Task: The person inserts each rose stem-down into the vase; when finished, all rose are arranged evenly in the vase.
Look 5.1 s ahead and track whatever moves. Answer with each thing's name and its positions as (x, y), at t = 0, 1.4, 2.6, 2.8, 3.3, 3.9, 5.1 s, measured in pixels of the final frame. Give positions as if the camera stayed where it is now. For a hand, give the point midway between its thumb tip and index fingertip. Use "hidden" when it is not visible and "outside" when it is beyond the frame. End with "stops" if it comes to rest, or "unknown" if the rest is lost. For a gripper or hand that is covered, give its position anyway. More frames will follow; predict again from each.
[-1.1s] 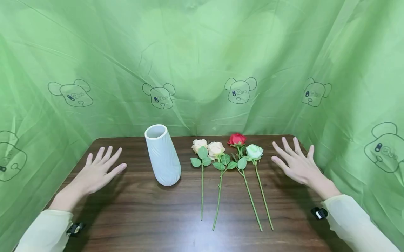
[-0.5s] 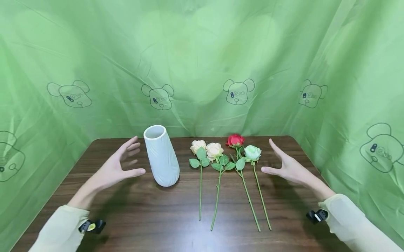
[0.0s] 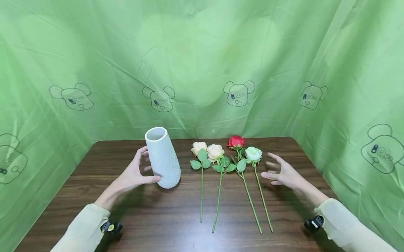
pale green rose: (258, 176) (257, 176) (257, 171) (258, 166) (250, 156) (240, 154) (218, 119)
right hand: (266, 164) (253, 172) (255, 167) (254, 161) (247, 151) (239, 148) (216, 119)

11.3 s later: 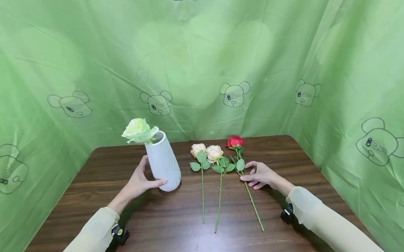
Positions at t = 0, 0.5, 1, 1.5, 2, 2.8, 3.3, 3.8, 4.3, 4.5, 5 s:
red rose: (243, 175) (243, 175) (243, 175) (244, 174) (244, 175) (245, 174) (244, 161) (243, 149) (245, 144) (246, 143) (257, 132)
right hand: (243, 174) (241, 174) (242, 174) (242, 174) (242, 175) (243, 175) (243, 163) (243, 153) (242, 148) (241, 147) (240, 136)

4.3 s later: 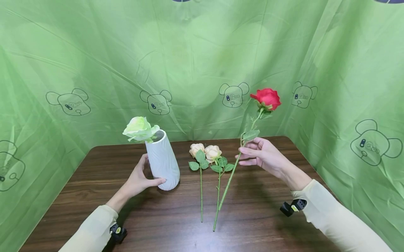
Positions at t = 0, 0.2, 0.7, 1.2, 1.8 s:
red rose: (244, 143) (245, 142) (257, 131) (249, 119) (237, 112)
right hand: (241, 147) (241, 146) (240, 135) (231, 122) (218, 117)

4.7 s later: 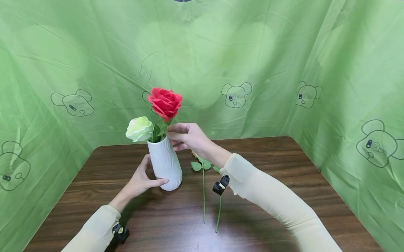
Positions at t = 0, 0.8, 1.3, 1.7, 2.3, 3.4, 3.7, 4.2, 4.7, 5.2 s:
peach rose: (221, 183) (221, 183) (221, 183) (221, 183) (221, 183) (221, 179) (223, 179) (223, 180) (227, 178) (232, 178)
right hand: (164, 134) (194, 137) (220, 150) (227, 164) (225, 176) (218, 177) (219, 177) (220, 179) (224, 178) (228, 173)

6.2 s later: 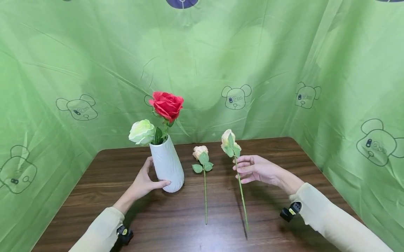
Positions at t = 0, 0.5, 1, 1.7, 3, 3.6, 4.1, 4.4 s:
peach rose: (237, 171) (242, 153) (247, 139) (243, 119) (208, 114) (191, 116) (177, 119) (168, 124)
right hand: (235, 168) (242, 153) (246, 141) (236, 124) (204, 116) (187, 117) (169, 119) (159, 125)

